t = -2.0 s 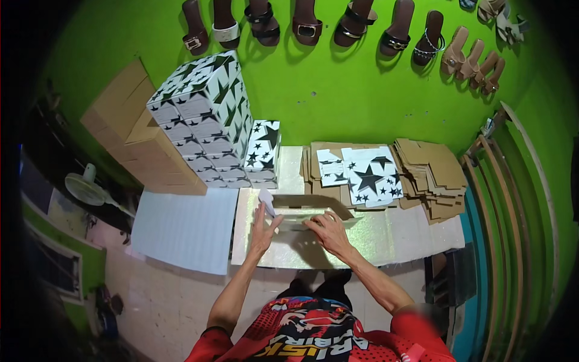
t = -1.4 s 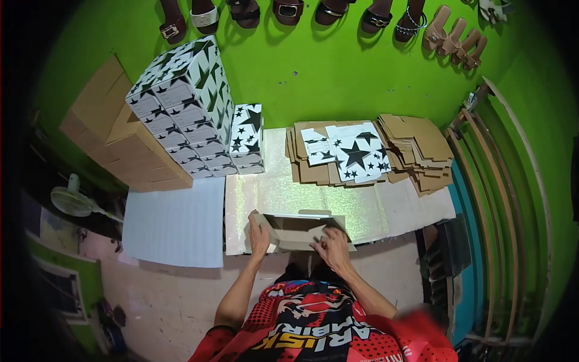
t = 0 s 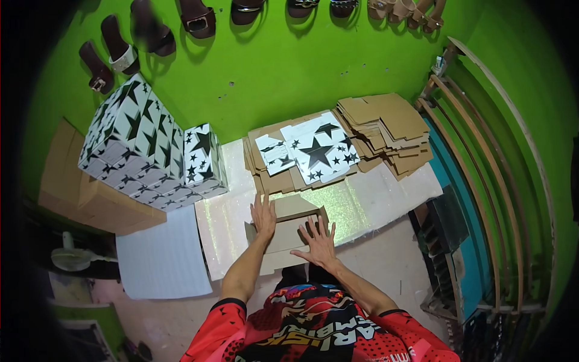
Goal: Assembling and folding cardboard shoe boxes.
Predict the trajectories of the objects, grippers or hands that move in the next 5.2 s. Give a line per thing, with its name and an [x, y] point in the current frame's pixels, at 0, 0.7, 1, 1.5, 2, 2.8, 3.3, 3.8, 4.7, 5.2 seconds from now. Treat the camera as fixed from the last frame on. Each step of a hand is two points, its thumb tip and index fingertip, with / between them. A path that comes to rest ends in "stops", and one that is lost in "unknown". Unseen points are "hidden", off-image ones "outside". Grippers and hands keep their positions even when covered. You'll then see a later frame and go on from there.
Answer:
left hand: [272, 203]/[267, 190] [288, 244]/[272, 215] [284, 255]/[266, 218] [282, 262]/[264, 223] [289, 261]/[268, 225] [289, 258]/[274, 222] [286, 262]/[281, 226] [273, 260]/[268, 236] [272, 260]/[269, 234] [266, 261]/[264, 234]
right hand: [292, 253]/[301, 225] [291, 250]/[282, 212] [305, 254]/[291, 219] [313, 249]/[293, 216] [319, 239]/[296, 213] [315, 241]/[298, 210] [309, 241]/[300, 212] [328, 238]/[317, 221] [339, 235]/[323, 214] [328, 242]/[322, 226]

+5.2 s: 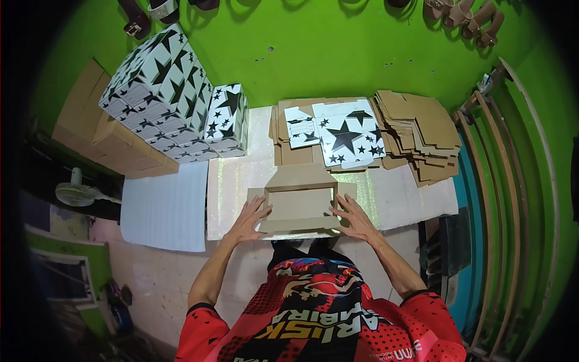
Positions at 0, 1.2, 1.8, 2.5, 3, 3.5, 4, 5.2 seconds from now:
white cardboard shoe box with black stars: [301, 203] [303, 195] [303, 195] [304, 195] [304, 194] stops
left hand: [265, 233]/[270, 205] [288, 209]/[280, 188] [309, 209]/[302, 186] [309, 220]/[305, 198] [309, 220]/[306, 197] [310, 219]/[307, 196] [312, 220]/[310, 199] [290, 212]/[287, 189]
right hand: [333, 229]/[331, 211] [316, 215]/[339, 191] [341, 204]/[353, 193] [319, 217]/[327, 195] [321, 221]/[329, 199] [325, 219]/[329, 197] [329, 222]/[327, 196] [303, 217]/[307, 192]

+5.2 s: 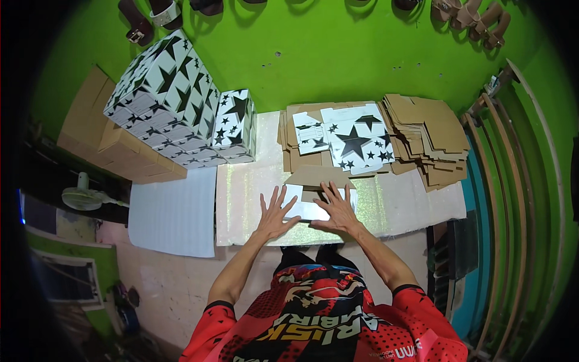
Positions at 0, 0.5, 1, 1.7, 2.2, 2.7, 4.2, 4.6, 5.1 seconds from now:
white cardboard shoe box with black stars: [317, 198] [316, 198] [314, 201] [309, 210] stops
left hand: [299, 218]/[296, 196] [301, 226]/[297, 196] [286, 189]/[276, 178] [287, 209]/[278, 190] [293, 211]/[274, 189] [286, 205]/[284, 193] [276, 201]/[266, 193] [290, 238]/[287, 194] [278, 238]/[279, 200]
right hand: [312, 224]/[315, 199] [314, 227]/[316, 202] [333, 200]/[348, 180] [334, 197]/[341, 182] [333, 208]/[336, 186] [337, 197]/[334, 197] [332, 193]/[336, 182] [330, 236]/[323, 201] [349, 229]/[338, 211]

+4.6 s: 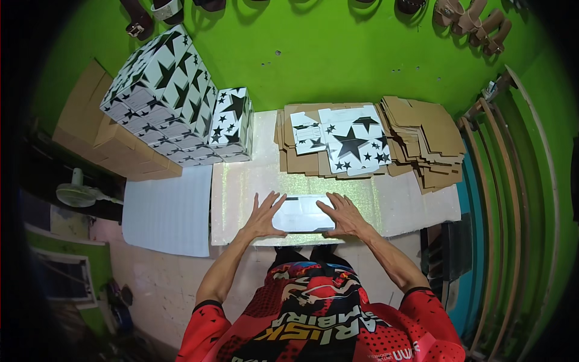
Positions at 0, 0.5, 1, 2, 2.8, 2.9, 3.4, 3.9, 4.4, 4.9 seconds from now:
white cardboard shoe box with black stars: [303, 214] [307, 213] [304, 221] [298, 203] [297, 198] [297, 199] [295, 199] [296, 197] stops
left hand: [286, 239]/[284, 194] [274, 238]/[275, 200] [259, 194]/[260, 208] [253, 210]/[261, 209] [258, 208]/[254, 196] [261, 205]/[258, 191] [265, 213]/[263, 194] [269, 221]/[262, 200] unknown
right hand: [327, 237]/[320, 202] [345, 230]/[334, 212] [336, 197]/[338, 193] [305, 214]/[304, 199] [332, 174]/[339, 161] [342, 191]/[350, 176] [322, 225]/[330, 197] [327, 216]/[333, 199] [301, 224]/[300, 215] [302, 224]/[301, 220]

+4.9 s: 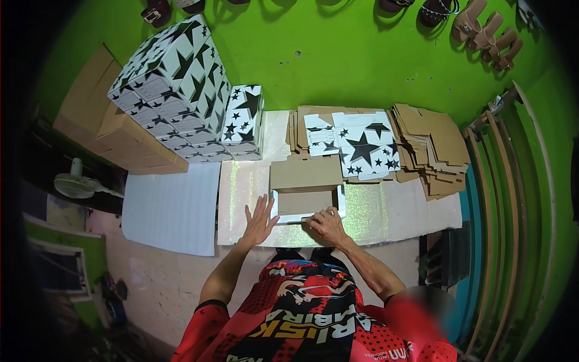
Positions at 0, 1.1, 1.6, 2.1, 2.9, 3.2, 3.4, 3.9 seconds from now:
white cardboard shoe box with black stars: [308, 196] [306, 197] [302, 206] [305, 204] [304, 212] stops
right hand: [311, 226]/[310, 222] [312, 224]/[318, 203] [316, 219]/[325, 197] [339, 185]/[342, 182] [337, 216]/[339, 206] [317, 238]/[317, 216] [319, 233]/[317, 217] [319, 232]/[316, 217]

